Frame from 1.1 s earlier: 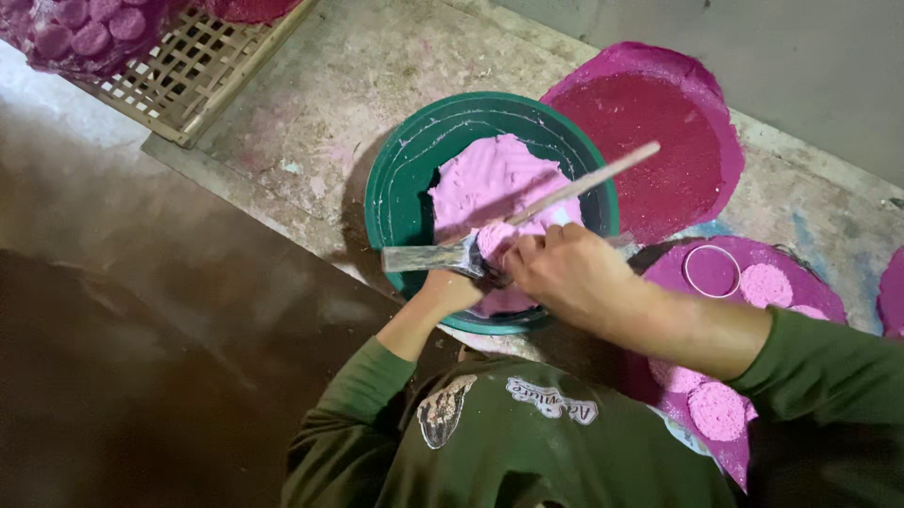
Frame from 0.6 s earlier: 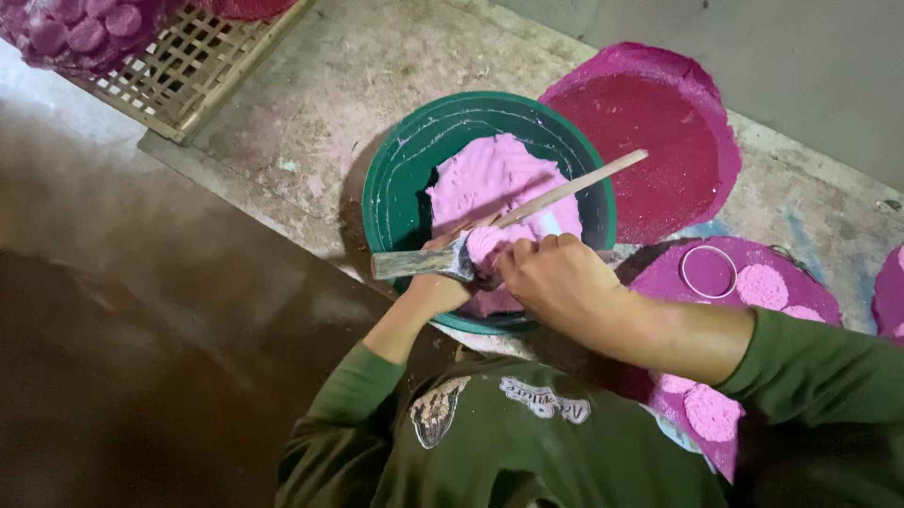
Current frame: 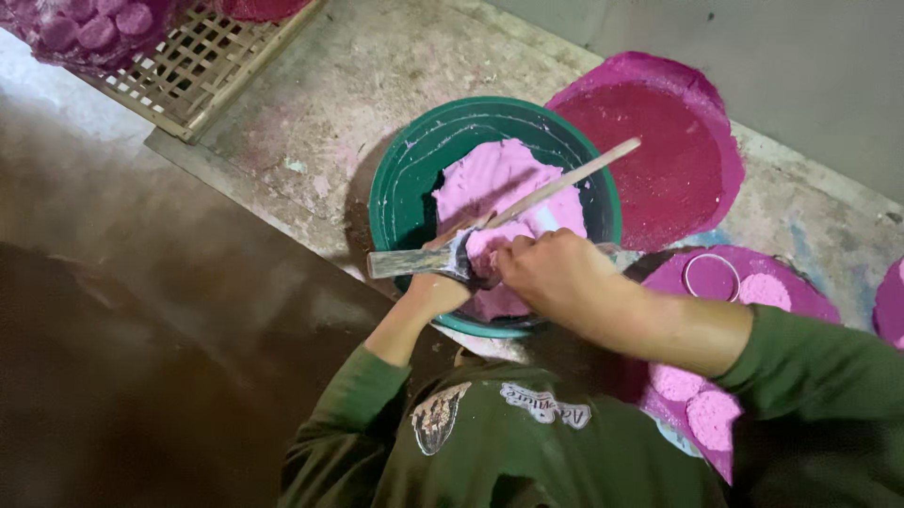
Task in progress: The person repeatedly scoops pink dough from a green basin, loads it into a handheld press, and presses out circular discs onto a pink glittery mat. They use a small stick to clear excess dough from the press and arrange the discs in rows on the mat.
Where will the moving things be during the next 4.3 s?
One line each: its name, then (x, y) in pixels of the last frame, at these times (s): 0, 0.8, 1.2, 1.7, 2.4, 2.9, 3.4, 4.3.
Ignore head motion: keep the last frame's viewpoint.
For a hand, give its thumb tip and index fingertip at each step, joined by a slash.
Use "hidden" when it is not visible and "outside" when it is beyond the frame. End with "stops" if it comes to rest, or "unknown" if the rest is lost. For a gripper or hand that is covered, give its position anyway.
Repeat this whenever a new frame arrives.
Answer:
wooden hand press with brass barrel: (473, 250) (424, 213) (416, 190) (425, 190) (507, 236) (604, 414) (761, 464) (903, 494)
small wooden spatula stick: (544, 265) (548, 223) (486, 272) (490, 258) (468, 292) (453, 315) stops
pink glittery mat with dough discs: (734, 346) (734, 346) (734, 346) (734, 346) (734, 346) (734, 346) (734, 346) (738, 395)
left hand: (496, 265)/(491, 219) (456, 230)/(458, 208) (436, 205)/(414, 168) (427, 202)/(409, 153) (491, 295)/(503, 282) (569, 413)/(586, 379) (735, 499)/(749, 444) (649, 376)/(655, 362)
right hand: (514, 260)/(504, 243) (583, 258)/(569, 229) (508, 287)/(493, 260) (513, 274)/(497, 249) (570, 246)/(545, 199) outside outside/(882, 485) outside/(821, 498)

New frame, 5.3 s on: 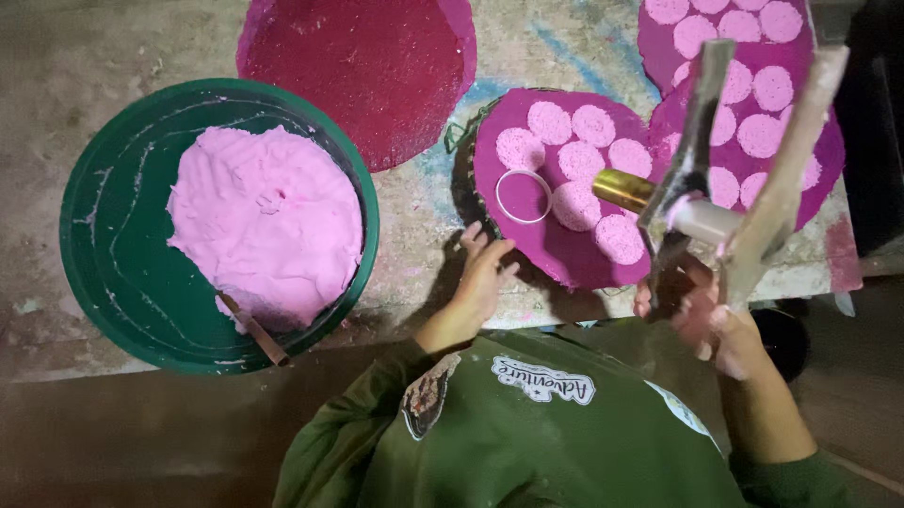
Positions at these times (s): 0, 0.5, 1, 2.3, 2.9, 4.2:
wooden hand press with brass barrel: (702, 219) (723, 243) (680, 219) (505, 189) (484, 176) (639, 191)
white ring mold: (523, 196) (523, 196) (523, 196) (523, 196) (523, 196) (491, 211)
pink glittery mat with dough discs: (576, 188) (562, 191) (552, 182) stops
left hand: (507, 248)/(480, 230) (498, 263)/(477, 230) (469, 245)/(443, 226) (394, 146)/(412, 144) (385, 114)/(396, 125) (501, 240)/(463, 171)
right hand: (712, 308)/(657, 258) (720, 337)/(674, 274) (684, 305)/(669, 264) (553, 201)/(565, 229) (527, 198)/(541, 218) (675, 263)/(626, 243)

